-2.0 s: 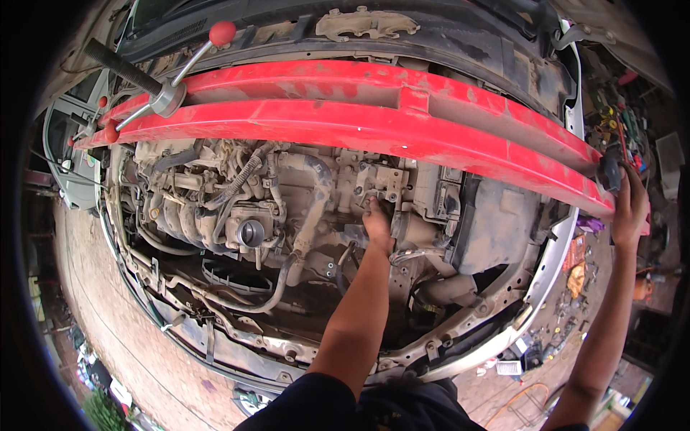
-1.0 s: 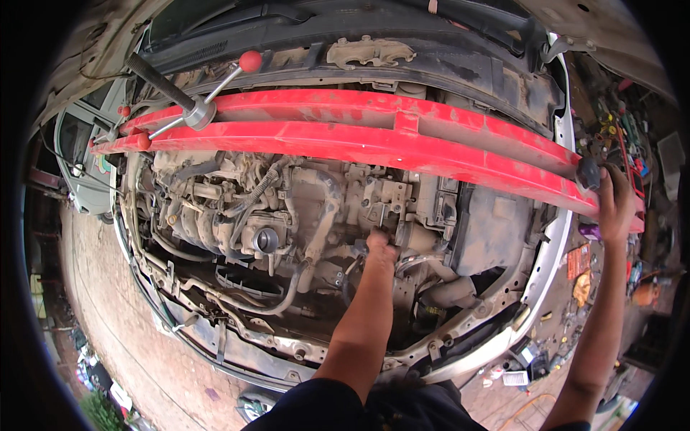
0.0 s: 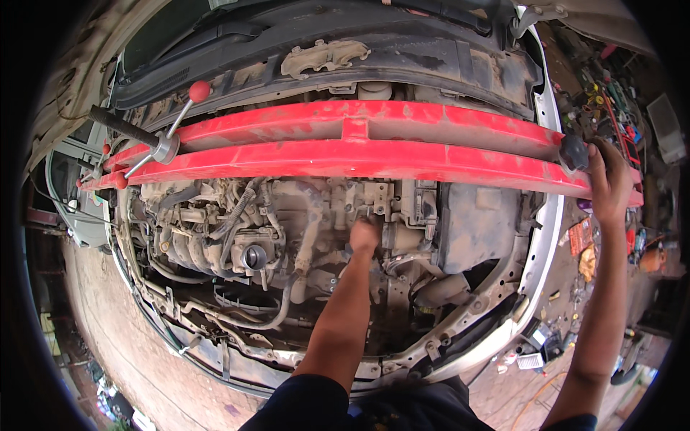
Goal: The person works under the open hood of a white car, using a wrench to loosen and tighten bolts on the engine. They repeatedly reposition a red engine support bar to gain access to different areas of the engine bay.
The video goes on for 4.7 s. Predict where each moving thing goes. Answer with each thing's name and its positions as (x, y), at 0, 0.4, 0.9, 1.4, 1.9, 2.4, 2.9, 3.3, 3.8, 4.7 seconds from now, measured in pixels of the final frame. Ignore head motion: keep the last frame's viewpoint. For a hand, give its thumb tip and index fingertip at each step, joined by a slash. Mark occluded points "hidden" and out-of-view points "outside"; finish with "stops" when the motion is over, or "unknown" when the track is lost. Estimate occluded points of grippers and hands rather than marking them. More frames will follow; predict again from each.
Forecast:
small metal wrench: (369, 217) (363, 218) (370, 216) (366, 219) (373, 216) (378, 217) (385, 212) stops
left hand: (374, 216)/(371, 225) (373, 220)/(373, 229) (370, 216)/(365, 219) (363, 225)/(356, 227) (251, 342)/(240, 324) (269, 328)/(262, 316) stops
right hand: (592, 148)/(592, 149) (593, 150)/(593, 149) (594, 144)/(592, 139) (631, 160)/(624, 143) (371, 222)/(361, 224) (376, 226)/(378, 227) (374, 222)/(383, 220) (373, 223)/(387, 222) (373, 223)/(389, 222) (375, 224)/(390, 229)

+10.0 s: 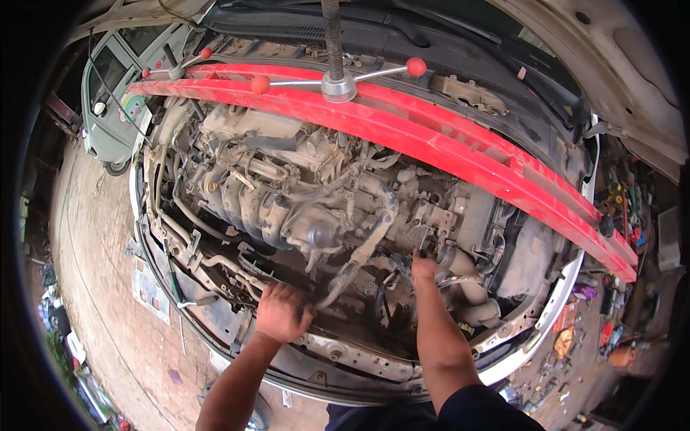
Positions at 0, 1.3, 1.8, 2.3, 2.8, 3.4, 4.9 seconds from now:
left hand: (308, 309)/(304, 298) (308, 310)/(302, 301) (309, 309)/(304, 300) (317, 306)/(304, 300) (330, 299)/(318, 292) (326, 303)/(312, 297) (307, 309)/(302, 299)
right hand: (411, 248)/(420, 252) (409, 247)/(413, 252) (406, 247)/(414, 254) (431, 236)/(432, 244) (433, 223)/(439, 231) (434, 229)/(442, 236) (410, 247)/(422, 250)

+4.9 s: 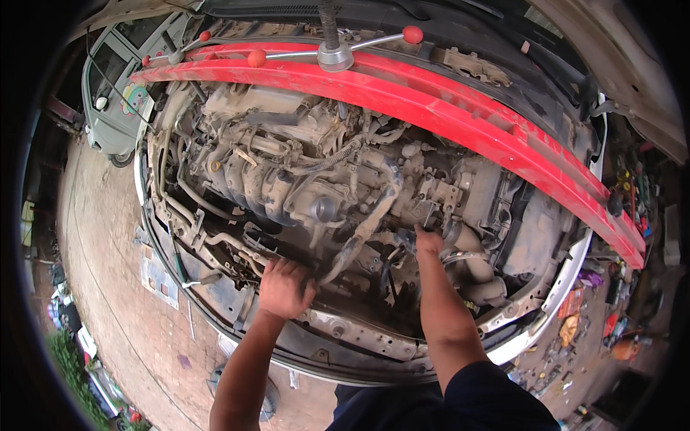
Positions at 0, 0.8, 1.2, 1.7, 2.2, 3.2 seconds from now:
right hand: (418, 224)/(429, 228) (417, 225)/(428, 231) (416, 226)/(427, 235) (416, 226)/(431, 227) (422, 219)/(432, 224) (385, 255)/(407, 242)

